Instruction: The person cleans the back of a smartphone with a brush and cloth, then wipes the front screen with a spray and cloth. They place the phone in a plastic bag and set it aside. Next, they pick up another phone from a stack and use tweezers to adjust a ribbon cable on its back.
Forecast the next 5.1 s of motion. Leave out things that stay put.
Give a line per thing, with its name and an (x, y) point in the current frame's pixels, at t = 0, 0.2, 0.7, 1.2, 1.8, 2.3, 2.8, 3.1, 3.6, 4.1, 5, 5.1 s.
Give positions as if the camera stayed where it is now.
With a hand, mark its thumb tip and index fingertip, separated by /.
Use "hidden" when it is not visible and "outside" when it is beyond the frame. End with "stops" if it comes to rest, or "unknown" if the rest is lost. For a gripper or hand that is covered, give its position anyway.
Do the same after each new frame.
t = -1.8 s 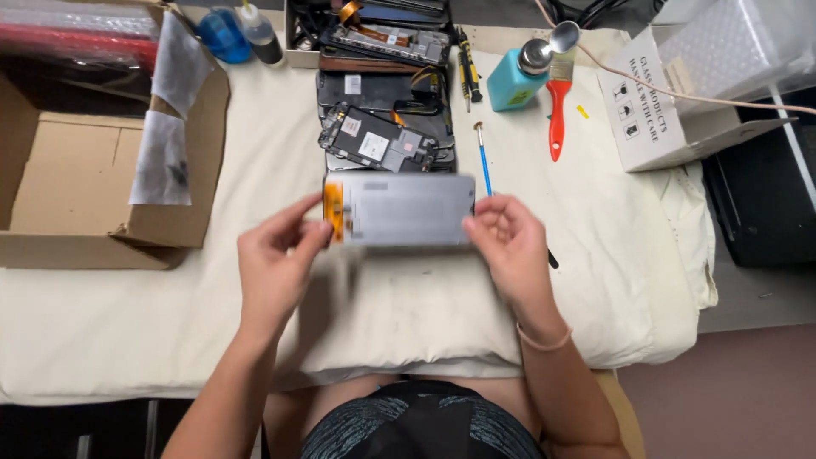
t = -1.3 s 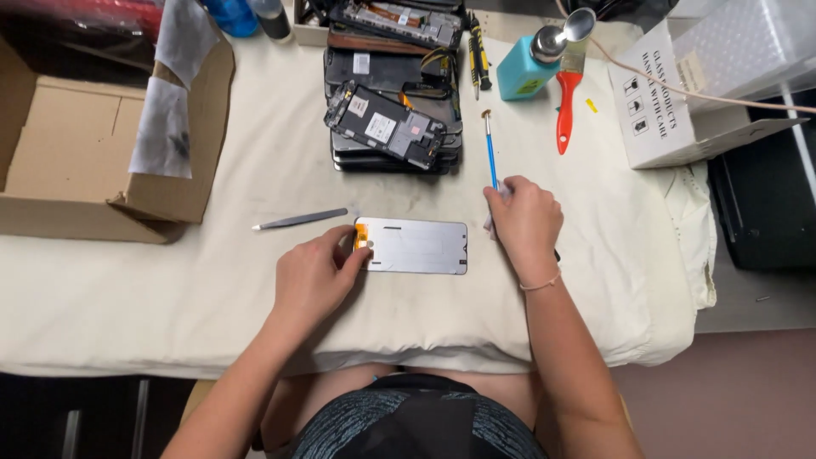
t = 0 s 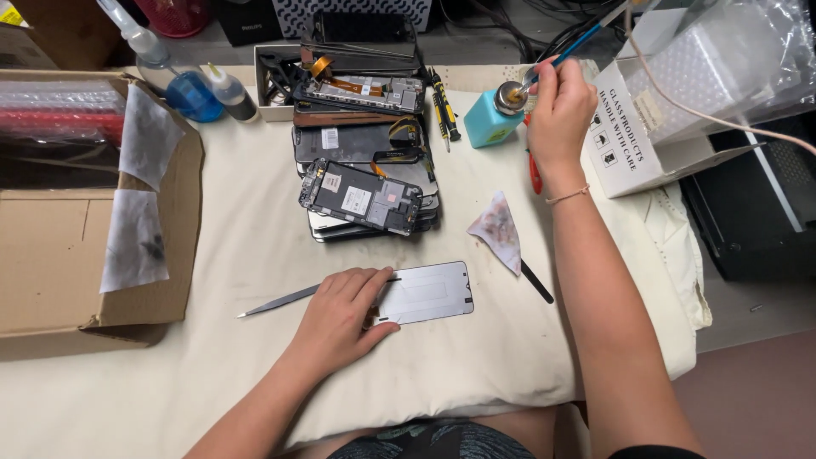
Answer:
phone screen panel with orange ribbon cable: (418, 293) (415, 294) (413, 296) (414, 294) (407, 295) (400, 297) stops
thin blue double-ended brush: (576, 45) (570, 47) (563, 50) (594, 58) (505, 231) (487, 239) (470, 239) (456, 245) (455, 237) (451, 252) (408, 270) (407, 276)
left hand: (397, 326)/(390, 272) (382, 333)/(389, 277) (360, 328)/(378, 292) (361, 334)/(380, 292) (405, 403)/(377, 347) (398, 417)/(381, 346) (398, 410)/(382, 347) (398, 410)/(381, 346) (398, 411)/(382, 346) (397, 419)/(379, 347) stops
right hand: (550, 69)/(537, 79) (541, 70)/(530, 80) (543, 67)/(536, 76) (581, 54)/(575, 64) (461, 244)/(469, 243) (449, 249)/(453, 250) (428, 251)/(438, 256) (414, 258)/(425, 265) (414, 253)/(423, 255) (416, 264)/(419, 269) (376, 286)/(382, 292) (376, 291)/(380, 295)

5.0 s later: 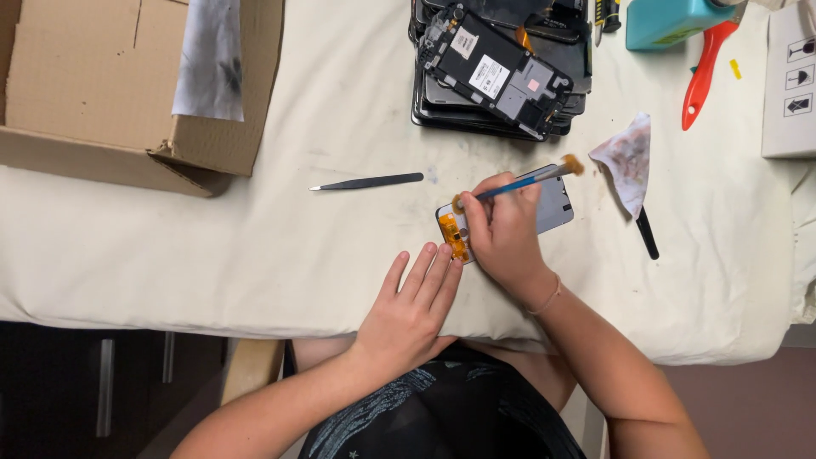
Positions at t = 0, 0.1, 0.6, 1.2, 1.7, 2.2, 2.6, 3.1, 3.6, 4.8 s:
thin blue double-ended brush: (516, 185) (514, 191) (499, 199) (540, 196) (548, 208) (523, 224) (545, 235) (552, 247) (559, 242) (635, 180)
left hand: (448, 337)/(458, 263) (449, 337)/(457, 263) (457, 328)/(461, 263) (457, 331)/(456, 266) (454, 331)/(461, 264) (454, 331)/(461, 266) (458, 332)/(462, 265) (482, 340)/(465, 263) stops
right hand: (472, 194)/(475, 203) (470, 200)/(472, 206) (441, 204)/(450, 207) (485, 204)/(494, 207) (488, 216)/(500, 219) (470, 232)/(483, 234) (489, 235)/(501, 238) (494, 242)/(505, 247) (503, 241)/(515, 246) (567, 185)/(581, 188)

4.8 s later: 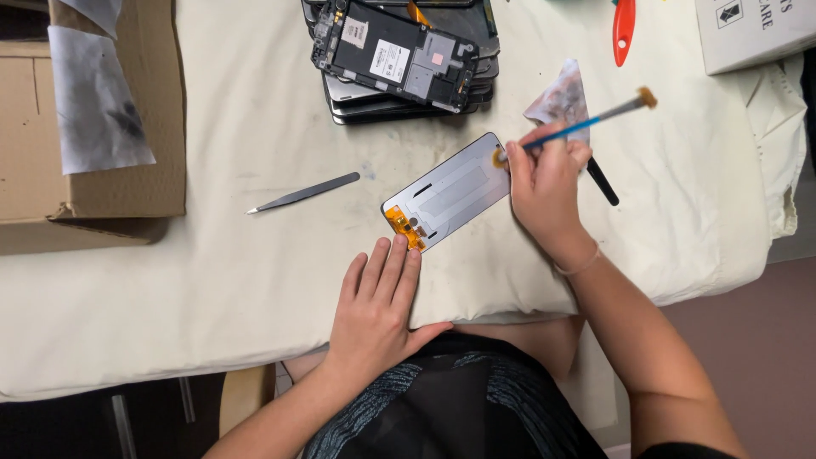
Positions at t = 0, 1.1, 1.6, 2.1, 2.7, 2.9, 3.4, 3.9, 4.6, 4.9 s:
thin blue double-ended brush: (575, 128) (540, 166) (516, 155) (511, 145) (450, 155) (433, 167) (450, 174) (466, 187) (487, 222) (633, 132)
right hand: (511, 148)/(525, 147) (480, 183)/(492, 183) (452, 174)/(467, 175) (454, 164)/(467, 166) (400, 181)/(412, 181) (384, 193)/(397, 192) (401, 192)/(412, 191) (412, 204)/(424, 205) (431, 230)/(443, 234) (559, 160)/(570, 160)

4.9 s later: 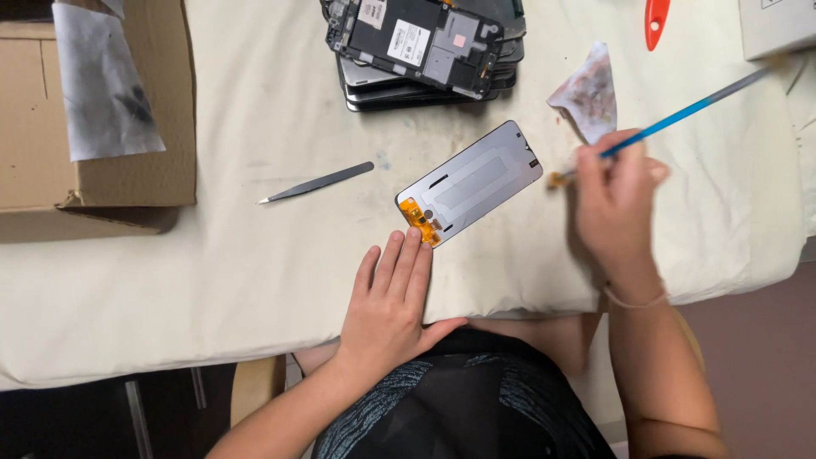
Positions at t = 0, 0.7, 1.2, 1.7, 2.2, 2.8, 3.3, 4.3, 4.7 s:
phone screen panel with orange ribbon cable: (468, 184) (468, 184) (468, 184) (468, 184) (468, 184) (468, 184) (476, 187) (471, 187) (466, 165)
thin blue double-ended brush: (667, 122) (664, 105) stops
brown-stained cleaning cloth: (587, 92) (622, 84) (477, 154) (455, 186) (476, 144) (517, 165) (526, 117) (535, 145) (595, 155)
left hand: (469, 317)/(429, 246) (472, 319)/(426, 241) (474, 317)/(428, 244) (472, 317)/(431, 244) (470, 318)/(430, 245) (453, 297)/(420, 233) (436, 251)/(397, 196) (436, 241)/(417, 206) (404, 174)/(406, 216)
right hand: (584, 152)/(595, 152) (655, 82)/(632, 90) (462, 230)/(444, 163) (468, 271)/(429, 213) (484, 222)/(450, 165) (520, 243)/(496, 178) (520, 192)/(506, 125) (535, 191)/(533, 152) (641, 155)/(632, 152)

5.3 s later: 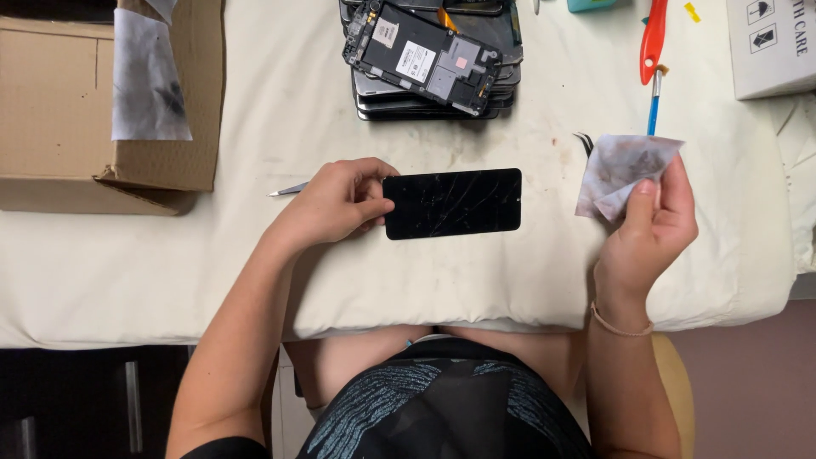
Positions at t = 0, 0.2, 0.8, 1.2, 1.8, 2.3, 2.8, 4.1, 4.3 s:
phone screen panel with orange ribbon cable: (453, 203) (454, 205) (468, 226) (432, 213) stops
brown-stained cleaning cloth: (624, 175) (608, 176) (609, 184) stops
clear spray bottle with blue liquid: hidden hidden outside outside outside (93, 22) (370, 291) (136, 310) (174, 229)
pale white cleaning cloth: (162, 8) (162, 8) (162, 8) (162, 8) (162, 8) hidden hidden outside outside
left hand: (389, 204)/(399, 189) (386, 190)/(405, 179) (443, 228)/(423, 203) (248, 5)/outside outside (368, 134)/(350, 101) (448, 270)/(426, 243) (131, 285)/(53, 257) (171, 197)/(84, 168)
right hand: (647, 182)/(650, 144) (619, 192)/(671, 142) (487, 264)/(485, 244) (473, 235)/(508, 256) (512, 224)/(516, 244) (578, 214)/(567, 234) (542, 253)/(531, 269) outside outside

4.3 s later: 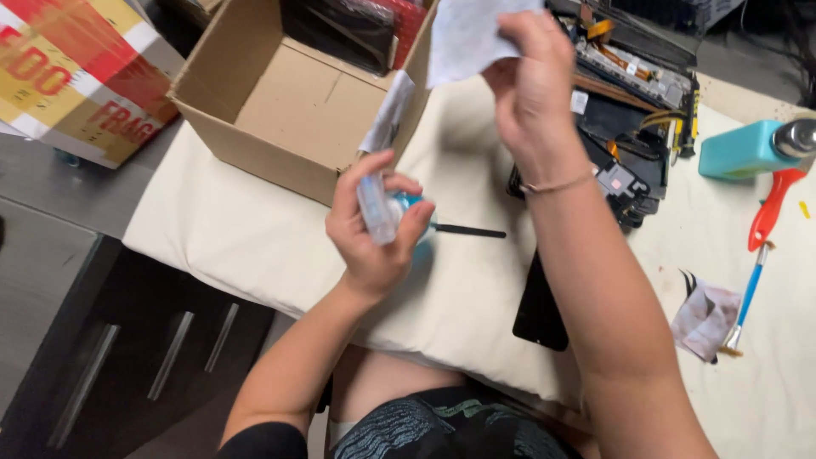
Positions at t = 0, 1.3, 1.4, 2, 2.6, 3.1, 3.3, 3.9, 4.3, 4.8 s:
clear spray bottle with blue liquid: (400, 219) (436, 130) (434, 130) (433, 126) (436, 133) (446, 141) stops
pale white cleaning cloth: (474, 36) (558, 240) (546, 294) (557, 271) (570, 325) (553, 242) (541, 267) (533, 313) (530, 323) (534, 322)
left hand: (425, 198)/(386, 160) (467, 125)/(400, 88) (466, 128)/(391, 90) (467, 122)/(392, 85) (471, 124)/(404, 92) (521, 232)/(523, 224) (522, 280)/(511, 265) (511, 332)/(490, 322) (508, 332)/(488, 323) (507, 332)/(485, 326)
right hand: (498, 32)/(518, 37) (551, 280)/(540, 229) (540, 338)/(523, 282) (552, 310)/(533, 260) (564, 368)/(546, 316) (552, 244)/(547, 228) (552, 279)/(537, 265) (541, 327)/(519, 308) (537, 328)/(517, 312) (544, 329)/(525, 317)

